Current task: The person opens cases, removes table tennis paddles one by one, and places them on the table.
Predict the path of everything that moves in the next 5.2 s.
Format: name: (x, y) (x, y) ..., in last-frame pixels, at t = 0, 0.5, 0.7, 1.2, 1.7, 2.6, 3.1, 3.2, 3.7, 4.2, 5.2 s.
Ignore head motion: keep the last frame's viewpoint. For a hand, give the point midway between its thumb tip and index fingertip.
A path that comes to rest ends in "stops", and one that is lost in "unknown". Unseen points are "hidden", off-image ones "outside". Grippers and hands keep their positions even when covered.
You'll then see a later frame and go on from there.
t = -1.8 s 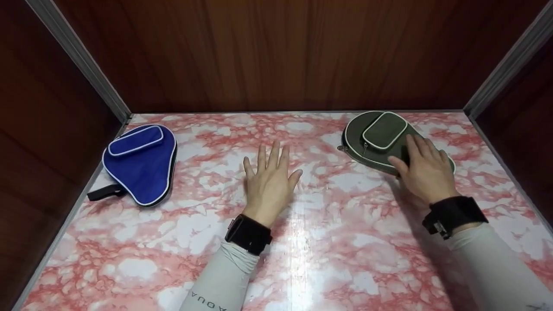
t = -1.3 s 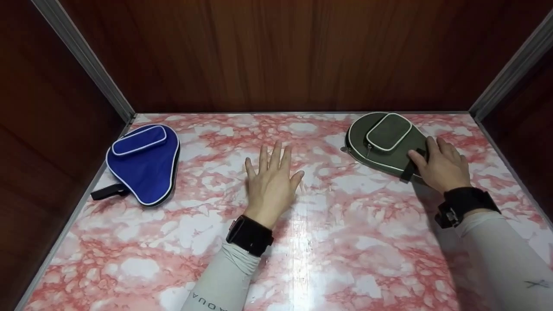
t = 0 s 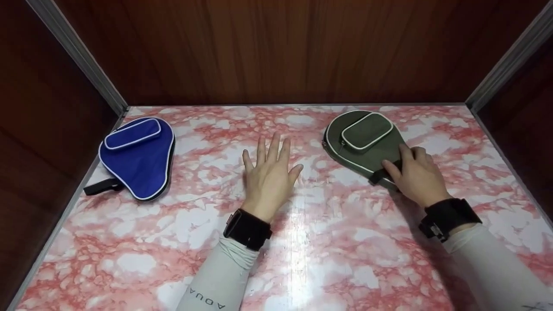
olive green paddle case: (368, 149) (353, 157) (348, 162) (341, 172) (335, 175) (333, 182) (328, 188) (326, 188) (318, 191) stops
right hand: (399, 150) (381, 163) (375, 169) (362, 186) (357, 171) (347, 161) (353, 173) (352, 175) (346, 191) (352, 156) (340, 155)

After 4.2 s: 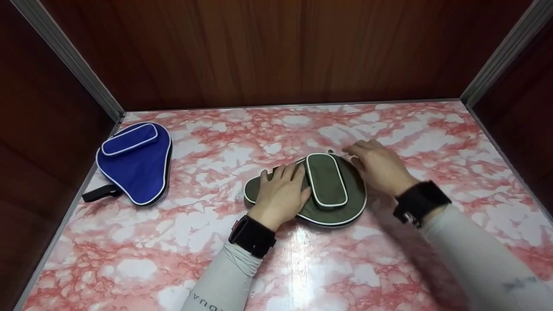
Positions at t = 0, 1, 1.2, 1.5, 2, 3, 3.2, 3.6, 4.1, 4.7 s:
right hand: (349, 154) (337, 154) (339, 154) (340, 153) (348, 155) (365, 165) (367, 167) (370, 177) (374, 184) (382, 192)

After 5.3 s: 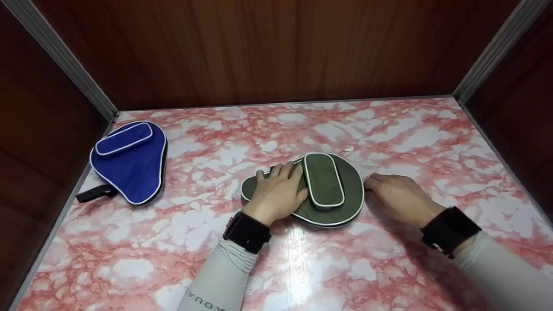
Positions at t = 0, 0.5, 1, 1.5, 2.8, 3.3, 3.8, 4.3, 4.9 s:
olive green paddle case: (312, 190) (313, 181) (311, 179) (311, 179) (311, 176) (312, 167) stops
left hand: (310, 175) (311, 187) (312, 183) (313, 182) stops
right hand: (370, 191) (369, 177) (371, 177) (374, 186) (361, 194) (371, 172) (370, 173) (368, 181) (361, 186)

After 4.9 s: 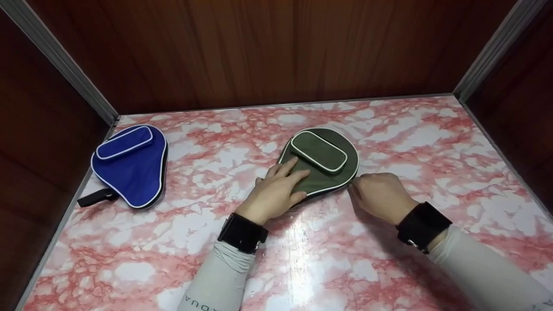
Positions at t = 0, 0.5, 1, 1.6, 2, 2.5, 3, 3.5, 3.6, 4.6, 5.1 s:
right hand: (361, 186) (358, 191) (349, 194) (361, 171) (358, 169) (354, 179) (353, 185) (353, 187) (353, 187) (352, 186) (351, 193)

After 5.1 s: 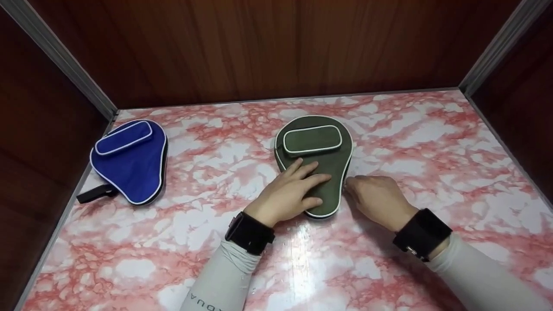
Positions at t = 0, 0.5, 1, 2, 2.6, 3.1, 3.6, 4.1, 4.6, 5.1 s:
right hand: (354, 190) (353, 198) (353, 210) (360, 213) (368, 207) (357, 219) (341, 220) (334, 223) (333, 221) (356, 187)

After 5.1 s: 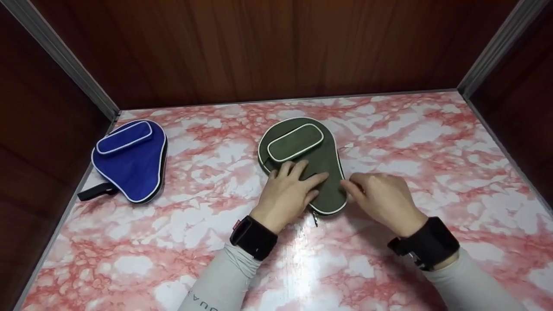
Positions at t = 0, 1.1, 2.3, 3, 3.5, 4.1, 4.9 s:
olive green paddle case: (303, 162) (297, 161) (302, 165) (301, 165) (292, 166) (280, 163) (278, 167)
left hand: (327, 180) (321, 170) (311, 160) (299, 159) (272, 168) (245, 172) (246, 185)
right hand: (351, 186) (356, 151) (344, 161) (343, 158) (345, 158) (345, 159) (334, 165)

